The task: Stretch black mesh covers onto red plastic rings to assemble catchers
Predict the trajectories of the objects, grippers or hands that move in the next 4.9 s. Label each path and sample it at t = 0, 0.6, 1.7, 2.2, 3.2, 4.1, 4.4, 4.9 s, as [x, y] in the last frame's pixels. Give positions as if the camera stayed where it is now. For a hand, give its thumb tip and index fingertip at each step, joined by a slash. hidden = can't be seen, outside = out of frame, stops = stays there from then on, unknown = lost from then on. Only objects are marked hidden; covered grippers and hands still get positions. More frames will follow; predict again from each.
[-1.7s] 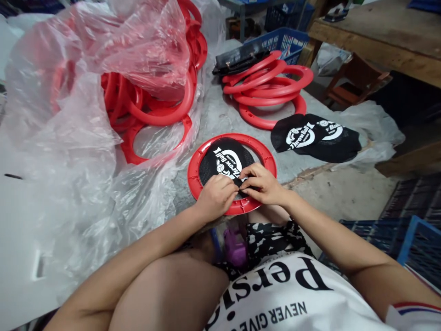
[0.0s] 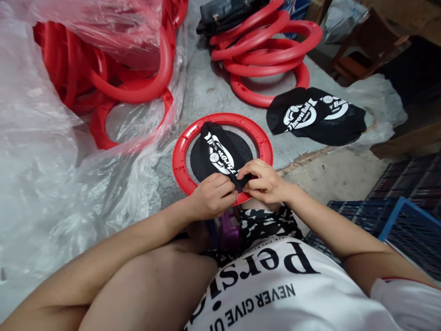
red plastic ring: [223, 160] [223, 159] [223, 160] [223, 160] [220, 184] [221, 185] [224, 193] [233, 198]
black mesh cover with white logo: [221, 155] [221, 156] [221, 157] [221, 156] [217, 178] [215, 178] [216, 182] [226, 187]
left hand: [236, 197]/[233, 199] [235, 195]/[233, 199] [236, 196]/[234, 198] [235, 196]/[235, 197] [198, 160]/[202, 158] [196, 154]/[195, 154] [197, 157]/[197, 150] [205, 158]/[206, 161]
right hand: [246, 187]/[249, 193] [247, 188]/[250, 193] [248, 188]/[251, 193] [247, 188]/[250, 193] [252, 187]/[261, 187] [206, 148]/[206, 148] [212, 146]/[216, 147] [227, 149]/[227, 150]

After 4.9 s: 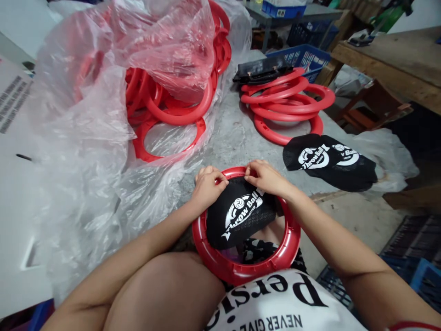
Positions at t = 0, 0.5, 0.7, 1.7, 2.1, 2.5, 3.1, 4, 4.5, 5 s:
red plastic ring: [246, 225] [246, 223] [246, 223] [246, 225] [246, 225] [246, 225] [246, 224] [230, 179] [233, 180] [236, 180]
black mesh cover with white logo: [240, 212] [241, 212] [241, 211] [241, 212] [241, 213] [241, 213] [241, 212] [227, 173] [232, 170] [235, 172]
left hand: [225, 182]/[225, 184] [227, 181]/[226, 184] [226, 187]/[224, 186] [219, 180]/[219, 182] [218, 180]/[218, 182] [218, 180]/[219, 182] [216, 179]/[217, 182] [217, 183]/[220, 181] [215, 190]/[222, 187] [236, 189]/[237, 189]
right hand: [246, 177]/[246, 178] [231, 181]/[235, 179] [232, 181]/[234, 178] [225, 177]/[229, 179] [226, 177]/[229, 179] [227, 178]/[230, 179] [228, 175]/[230, 178] [237, 175]/[236, 174] [237, 190]/[237, 193] [242, 188]/[244, 190]

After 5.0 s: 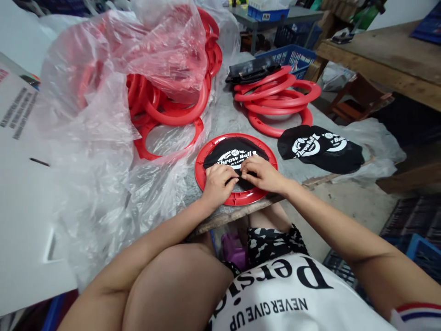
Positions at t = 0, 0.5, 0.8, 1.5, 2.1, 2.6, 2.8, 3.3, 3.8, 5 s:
red plastic ring: [236, 170] [237, 169] [236, 170] [236, 169] [236, 169] [237, 169] [236, 169] [236, 169] [238, 175] [245, 206]
black mesh cover with white logo: [235, 163] [235, 162] [235, 164] [235, 164] [235, 164] [235, 163] [235, 163] [235, 163] [237, 170] [245, 199]
left hand: [236, 178]/[238, 178] [237, 184]/[239, 185] [237, 193]/[240, 194] [237, 199]/[237, 201] [238, 198]/[238, 201] [238, 199]/[240, 202] [238, 200]/[238, 203] [237, 198]/[237, 201] [217, 163]/[215, 159] [239, 170]/[238, 164]
right hand: [242, 176]/[244, 178] [245, 183]/[245, 185] [245, 191]/[246, 193] [246, 194]/[249, 198] [247, 194]/[249, 198] [248, 195]/[246, 199] [247, 195]/[246, 200] [245, 198]/[247, 200] [261, 173]/[262, 168] [247, 152]/[247, 156]

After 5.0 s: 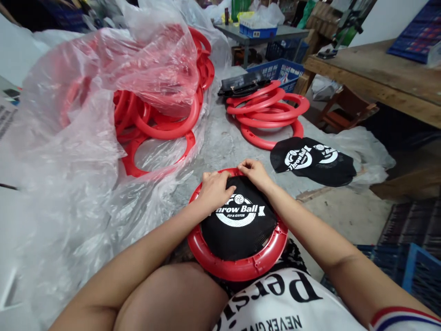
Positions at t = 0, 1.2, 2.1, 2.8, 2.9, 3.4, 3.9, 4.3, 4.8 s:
left hand: [232, 186]/[230, 179] [230, 174]/[230, 176] [229, 173]/[229, 176] [229, 173]/[229, 176] [229, 173]/[229, 176] [229, 173]/[229, 176] [229, 173]/[229, 176] [230, 173]/[229, 176] [231, 177]/[230, 177]

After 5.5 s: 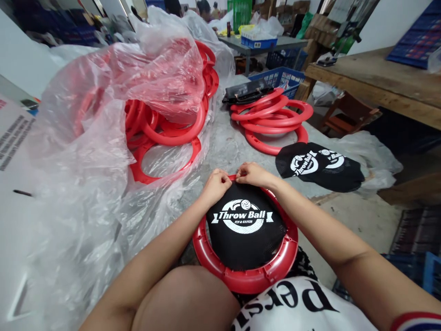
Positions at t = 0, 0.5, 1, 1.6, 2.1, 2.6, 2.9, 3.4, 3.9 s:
left hand: [229, 182]/[230, 185] [227, 182]/[228, 184] [229, 182]/[228, 185] [223, 186]/[220, 189] [221, 185]/[221, 188] [219, 183]/[220, 185] [219, 183]/[220, 185] [219, 182]/[220, 185] [221, 192]/[220, 191]
right hand: [238, 181]/[239, 181] [237, 180]/[239, 183] [238, 181]/[237, 180] [230, 182]/[228, 181] [230, 182]/[230, 184] [230, 179]/[229, 182] [231, 179]/[230, 182] [231, 180]/[231, 183] [232, 181]/[227, 179]

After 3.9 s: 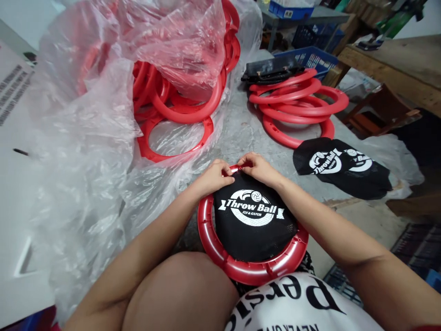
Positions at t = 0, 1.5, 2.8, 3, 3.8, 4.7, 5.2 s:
red plastic ring: [252, 225] [251, 227] [252, 227] [251, 226] [252, 226] [253, 221] [253, 238]
black mesh cover with white logo: [254, 215] [252, 217] [252, 217] [252, 215] [252, 216] [252, 211] [253, 229]
left hand: [231, 179]/[230, 178] [224, 177]/[224, 180] [217, 177]/[220, 181] [215, 183]/[218, 184] [215, 184]/[216, 186] [219, 178]/[222, 178] [240, 193]/[238, 192]
right hand: [244, 169]/[239, 166] [231, 174]/[233, 176] [231, 169]/[225, 169] [226, 178]/[221, 178] [223, 179]/[223, 181] [250, 171]/[248, 168] [266, 184]/[267, 180]

